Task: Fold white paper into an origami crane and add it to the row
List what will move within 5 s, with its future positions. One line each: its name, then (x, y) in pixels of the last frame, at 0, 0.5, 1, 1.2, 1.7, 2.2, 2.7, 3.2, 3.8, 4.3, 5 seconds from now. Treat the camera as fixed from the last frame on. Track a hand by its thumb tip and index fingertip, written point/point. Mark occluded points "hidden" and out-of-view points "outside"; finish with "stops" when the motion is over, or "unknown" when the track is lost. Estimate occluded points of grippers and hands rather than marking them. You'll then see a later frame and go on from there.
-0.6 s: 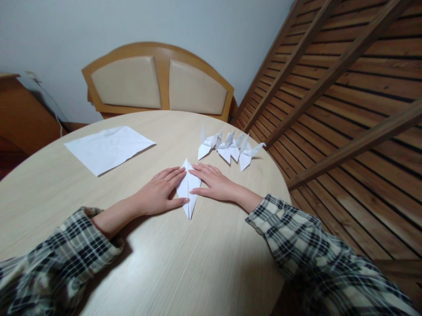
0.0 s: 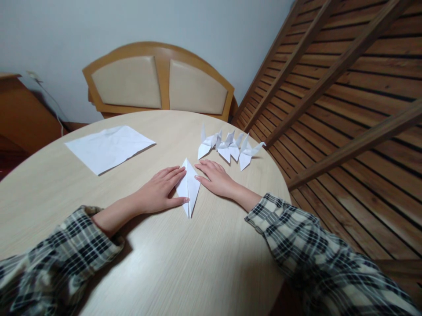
left hand: (188, 201)/(187, 172) (187, 200)/(191, 177) (188, 199)/(191, 175) (183, 185)/(188, 171) (178, 178)/(187, 170) (172, 179)/(186, 170) (185, 186)/(186, 173) (185, 193)/(187, 180) (178, 183)/(185, 184) (185, 192)/(189, 188) (185, 192)/(185, 188)
right hand: (195, 177)/(195, 166) (196, 177)/(195, 166) (197, 175)/(194, 166) (197, 175)/(194, 166) (196, 176)/(193, 167) (201, 174)/(193, 171) (198, 177)/(195, 176) (196, 181)/(191, 181) (195, 182)/(195, 184) (196, 185)/(195, 187) (195, 188)/(192, 189)

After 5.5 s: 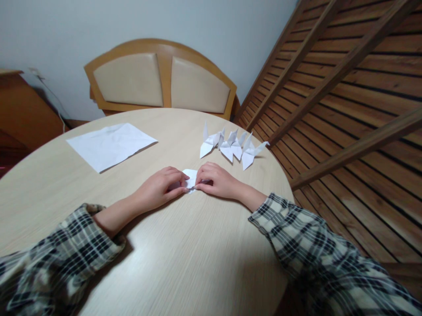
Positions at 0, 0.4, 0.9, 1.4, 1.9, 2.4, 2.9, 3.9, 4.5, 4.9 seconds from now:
left hand: (188, 189)/(185, 190) (186, 187)/(186, 188) (181, 185)/(186, 181) (182, 185)/(190, 186) (182, 185)/(190, 185) (180, 185)/(189, 186) (178, 187)/(191, 187) (178, 183)/(188, 184) (190, 190)/(184, 183) (189, 192)/(189, 180)
right hand: (196, 186)/(198, 188) (195, 185)/(198, 187) (195, 181)/(196, 183) (197, 181)/(194, 183) (200, 181)/(193, 185) (202, 180)/(195, 185) (204, 181)/(197, 187) (206, 176)/(196, 181) (203, 180)/(191, 184) (205, 177)/(194, 179)

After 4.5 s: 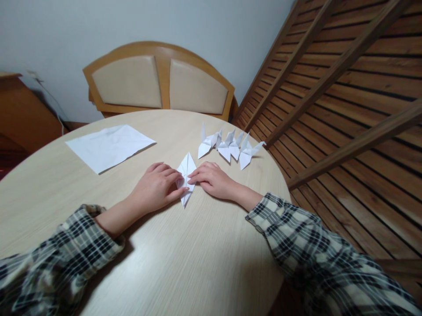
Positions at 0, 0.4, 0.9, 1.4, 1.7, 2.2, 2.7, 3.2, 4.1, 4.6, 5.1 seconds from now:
left hand: (187, 190)/(182, 183) (186, 192)/(186, 181) (178, 187)/(188, 183) (178, 185)/(185, 184) (179, 185)/(188, 182) (185, 191)/(190, 181) (185, 189)/(189, 181) (182, 185)/(188, 182) (178, 185)/(190, 183) stops
right hand: (200, 180)/(188, 184) (203, 177)/(191, 180) (204, 180)/(194, 180) (198, 189)/(192, 185) (195, 191)/(192, 187) (194, 190)/(193, 188) (193, 191)/(193, 188) (194, 186)/(194, 187) (195, 183)/(198, 184) (197, 183)/(193, 184) (201, 183)/(194, 184)

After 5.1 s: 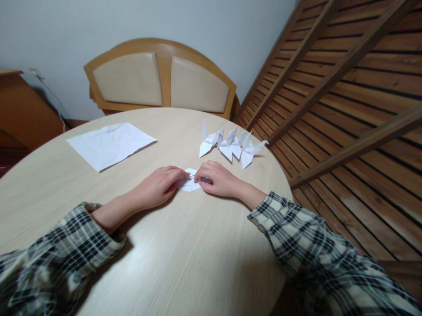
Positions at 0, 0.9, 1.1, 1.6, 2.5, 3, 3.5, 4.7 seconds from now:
left hand: (177, 184)/(188, 180) (177, 185)/(188, 185) (183, 188)/(189, 184) (185, 189)/(190, 181) (186, 190)/(190, 181) (184, 188)/(188, 182) (186, 190)/(189, 180) (180, 179)/(183, 176)
right hand: (203, 182)/(195, 183) (195, 191)/(195, 184) (195, 189)/(195, 184) (194, 190)/(196, 184) (195, 183)/(195, 182) (194, 191)/(195, 183) (194, 185)/(195, 183) (199, 172)/(198, 172)

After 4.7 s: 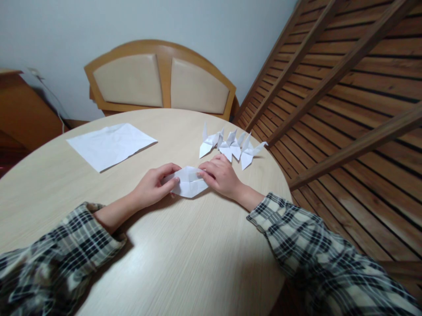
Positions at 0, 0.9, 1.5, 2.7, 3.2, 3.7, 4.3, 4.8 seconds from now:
left hand: (180, 179)/(183, 176) (181, 176)/(170, 185) (183, 185)/(191, 181) (185, 190)/(189, 186) (180, 183)/(182, 180) (181, 181)/(182, 179) (177, 180)/(181, 178) (177, 181)/(188, 180)
right hand: (198, 172)/(198, 172) (199, 173)/(206, 179) (201, 172)/(206, 177) (198, 185)/(197, 187) (197, 185)/(195, 183) (196, 180)/(197, 180) (199, 177)/(200, 179) (199, 177)/(201, 177)

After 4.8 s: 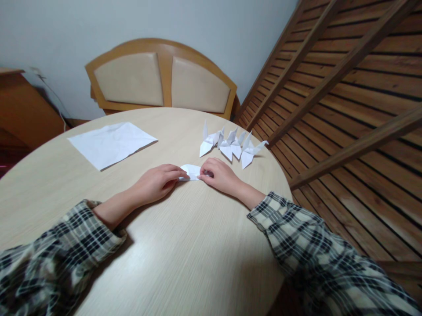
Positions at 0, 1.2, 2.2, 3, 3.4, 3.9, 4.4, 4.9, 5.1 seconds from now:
partly folded white origami paper: (191, 173) (192, 180) (189, 177) (189, 181) (189, 182) (189, 181) stops
left hand: (177, 180)/(188, 179) (180, 188)/(188, 188) (180, 184)/(185, 181) (181, 182)/(187, 180) (186, 191)/(187, 180) (187, 190)/(188, 179) (187, 187)/(190, 181) stops
right hand: (199, 176)/(202, 176) (202, 176)/(192, 176) (203, 177)/(194, 181) (199, 187)/(192, 185) (195, 189)/(192, 185) (195, 184)/(194, 185) (195, 186)/(195, 185) (195, 183)/(195, 184) (194, 182)/(195, 183)

